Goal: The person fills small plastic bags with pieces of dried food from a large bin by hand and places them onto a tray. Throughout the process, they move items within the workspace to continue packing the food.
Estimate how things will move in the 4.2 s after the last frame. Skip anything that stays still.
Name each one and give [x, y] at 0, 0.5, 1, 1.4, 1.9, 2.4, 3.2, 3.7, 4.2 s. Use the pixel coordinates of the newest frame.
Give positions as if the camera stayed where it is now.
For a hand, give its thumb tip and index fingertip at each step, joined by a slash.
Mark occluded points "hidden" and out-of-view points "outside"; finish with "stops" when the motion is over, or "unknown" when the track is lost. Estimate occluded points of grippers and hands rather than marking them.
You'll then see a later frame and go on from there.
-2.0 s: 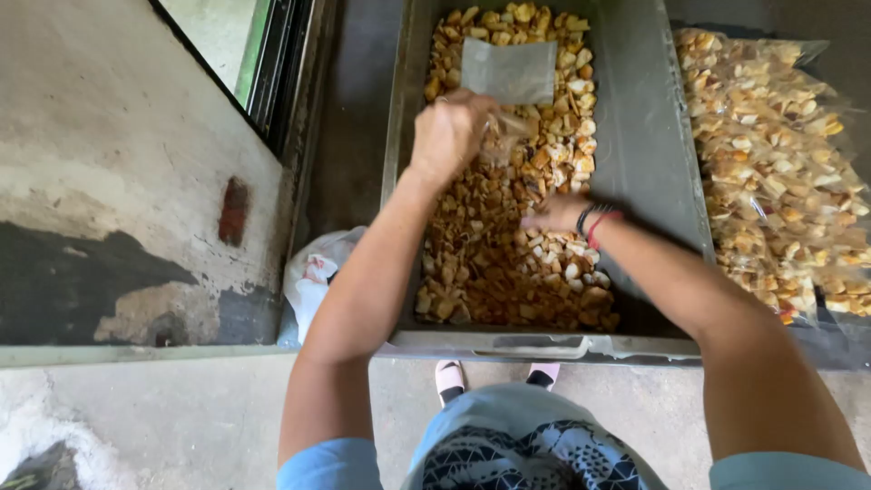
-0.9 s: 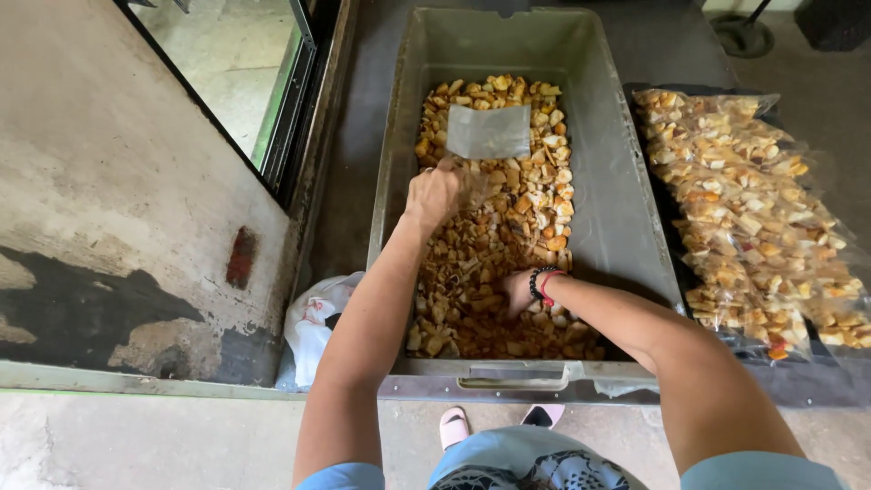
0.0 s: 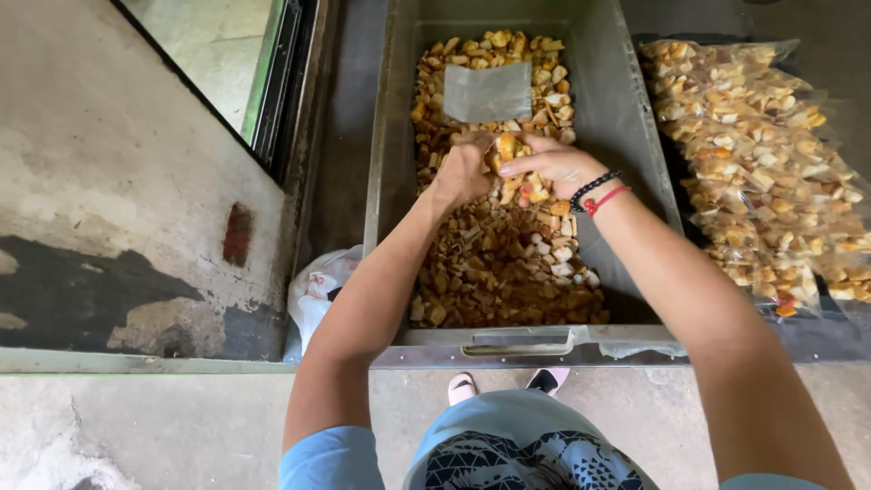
small clear plastic bag of dried food: [483, 163] [505, 181] [485, 172] [469, 162] [477, 168] [494, 181] [502, 197] [492, 189] [485, 184]
left hand: [491, 175]/[499, 135] [521, 190]/[509, 172] [479, 182]/[471, 161] [478, 167]/[456, 157] [481, 181]/[479, 155] [503, 185]/[503, 148] [506, 204]/[513, 164] [499, 199]/[504, 173] [486, 161]/[500, 138]
right hand: [504, 170]/[495, 147] [524, 115]/[511, 134] [510, 195]/[524, 182] [529, 288]/[537, 280] [509, 202]/[496, 175] [508, 162]/[506, 154] [530, 187]/[528, 190] [513, 130]/[510, 136] [492, 182]/[498, 181]

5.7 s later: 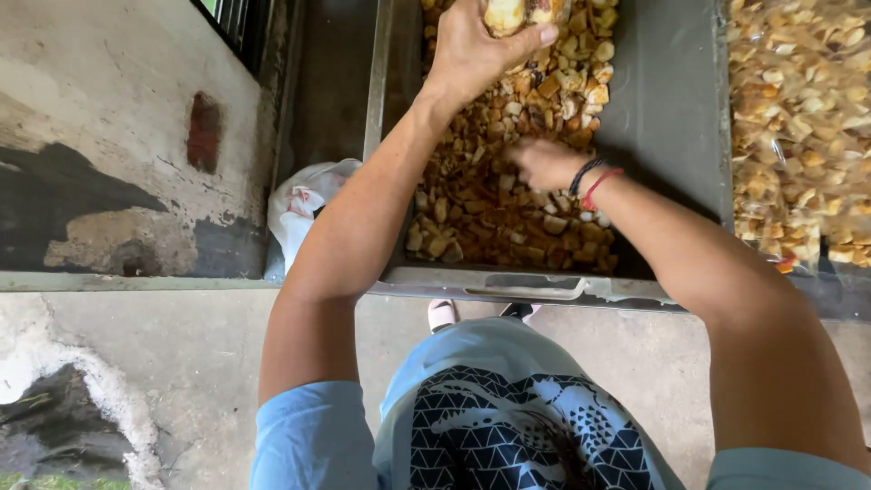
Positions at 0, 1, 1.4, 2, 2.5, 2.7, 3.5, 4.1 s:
small clear plastic bag of dried food: [517, 16] [561, 48] [549, 68] outside [850, 161] [857, 176] [869, 132] outside
left hand: [548, 38]/[525, 9] [560, 112]/[563, 26] [543, 111]/[553, 35] [461, 122]/[477, 79] [457, 97]/[470, 57] [461, 97]/[476, 56] [457, 101]/[467, 59] [450, 109]/[461, 70]
right hand: [532, 176]/[514, 160] [596, 7]/outside [577, 35]/[578, 35] outside outside outside outside outside

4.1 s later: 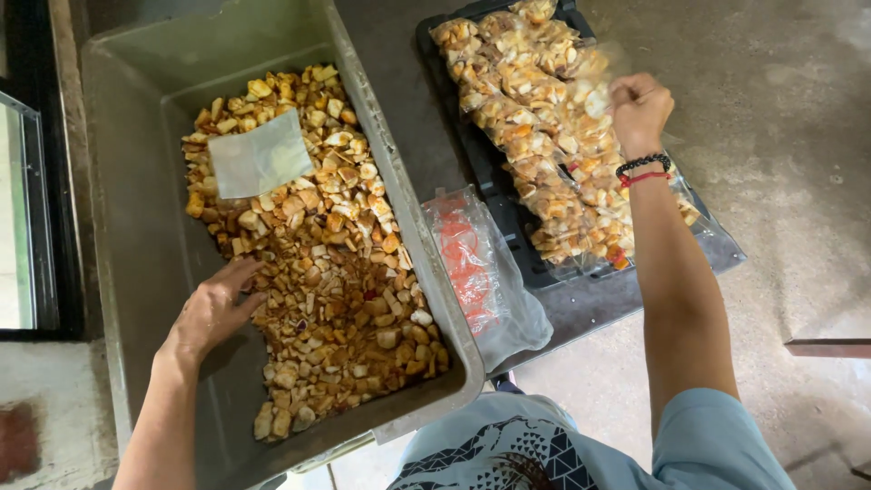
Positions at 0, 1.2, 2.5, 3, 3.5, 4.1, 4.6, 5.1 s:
small clear plastic bag of dried food: [588, 98] [552, 136] [583, 155] stops
small clear plastic bag of dried food: hidden hidden hidden hidden [279, 141] [269, 215] [251, 246] [176, 230]
left hand: [261, 296]/[256, 260] [265, 294]/[262, 259] [247, 265]/[224, 223] [225, 273]/[208, 240] [228, 259]/[211, 227] [222, 236]/[228, 230] [210, 234]/[218, 236] [213, 245]/[204, 242]
right hand: [622, 87]/[612, 88] [589, 123]/[576, 135] [640, 89]/[660, 85] [277, 167]/[268, 160] [283, 173]/[287, 165] [260, 189]/[273, 177] [255, 211]/[259, 220] [291, 232]/[291, 235]

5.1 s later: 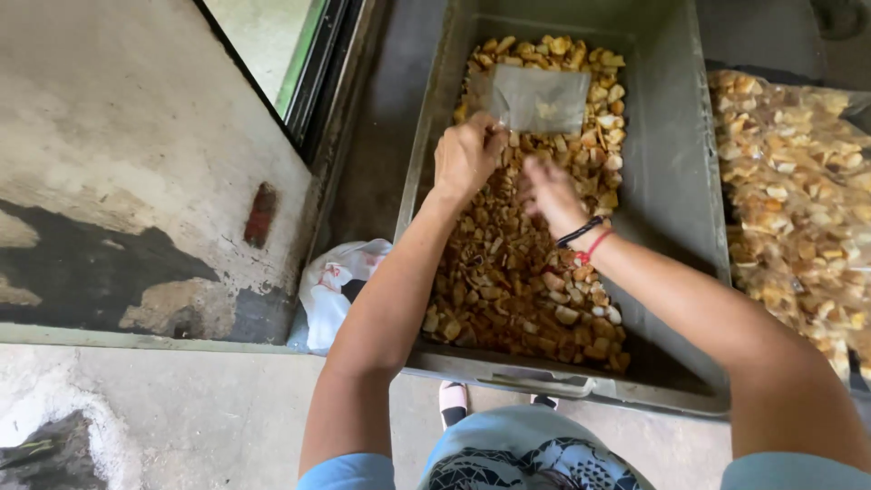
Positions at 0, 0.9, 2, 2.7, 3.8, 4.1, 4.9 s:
small clear plastic bag of dried food: [487, 106] [523, 162] [492, 164] [510, 181] [486, 155] [495, 158] [510, 186]
left hand: [502, 135]/[498, 128] [506, 153]/[508, 144] [497, 183]/[484, 156] [516, 198]/[509, 173] [498, 145]/[484, 135] [493, 173]/[490, 150] [518, 205]/[515, 173]
right hand: [531, 166]/[524, 169] [487, 305]/[487, 263] [537, 247]/[504, 218] [539, 157]/[531, 167] [510, 309]/[510, 303] [513, 273]/[501, 252] [532, 155]/[528, 151]

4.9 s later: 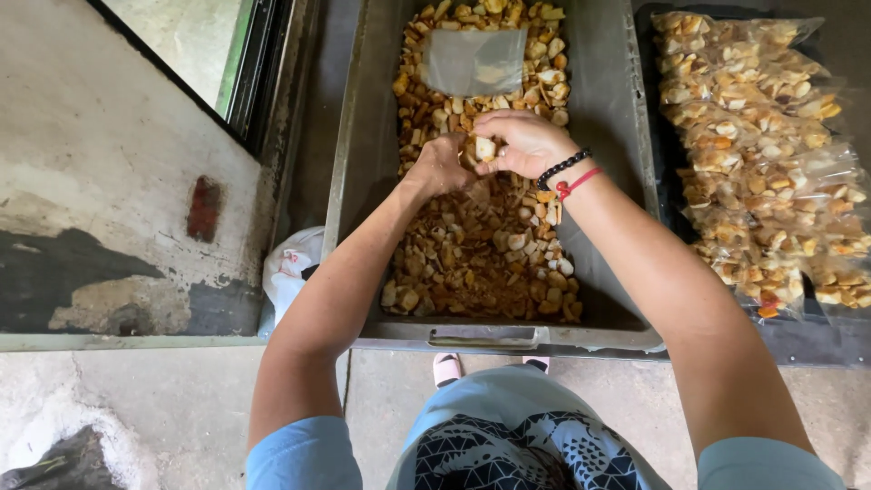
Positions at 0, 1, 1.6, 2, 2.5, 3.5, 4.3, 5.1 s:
small clear plastic bag of dried food: [465, 161] [466, 139] [457, 135] [458, 133] [490, 114] [823, 119] [792, 133] [792, 133]
left hand: [475, 179]/[469, 147] [468, 139]/[456, 110] [461, 98]/[454, 89] [453, 95]/[439, 68] [511, 170]/[502, 119] [453, 155]/[455, 120] [441, 117]/[427, 74] [433, 131]/[431, 88]
right hand: [480, 126]/[477, 123] [487, 151]/[485, 145] [458, 172]/[458, 101] [489, 112]/[486, 117] [516, 90]/[514, 77] outside/[864, 115] [652, 51]/[653, 40] [495, 97]/[493, 88]

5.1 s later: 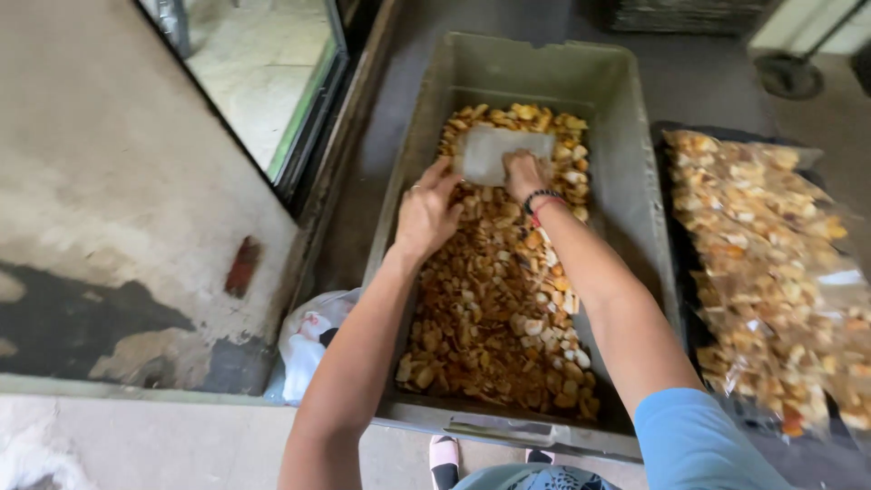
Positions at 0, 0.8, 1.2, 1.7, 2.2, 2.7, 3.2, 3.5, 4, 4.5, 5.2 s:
small clear plastic bag: [504, 157] [520, 209] [494, 201] [481, 203] [480, 215] [474, 240] [478, 244] [484, 248] [489, 256] [481, 244] [468, 242]
left hand: [457, 210]/[458, 174] [488, 190]/[482, 195] [483, 187]/[480, 183] [457, 192]/[457, 173] [457, 198]/[470, 189] [443, 211]/[454, 202] [450, 223]/[453, 213] [472, 248]/[478, 229] [488, 254]/[481, 240] [489, 245]/[474, 220] [449, 236]/[451, 207]
right hand: [509, 177]/[508, 169] [539, 163]/[558, 160] [518, 193]/[526, 201] [498, 282]/[514, 229] [501, 322]/[493, 281] [510, 338]/[522, 326] [503, 267]/[480, 233] [487, 225]/[494, 216] [499, 200]/[494, 208] [507, 214]/[501, 203] [466, 371]/[449, 354]

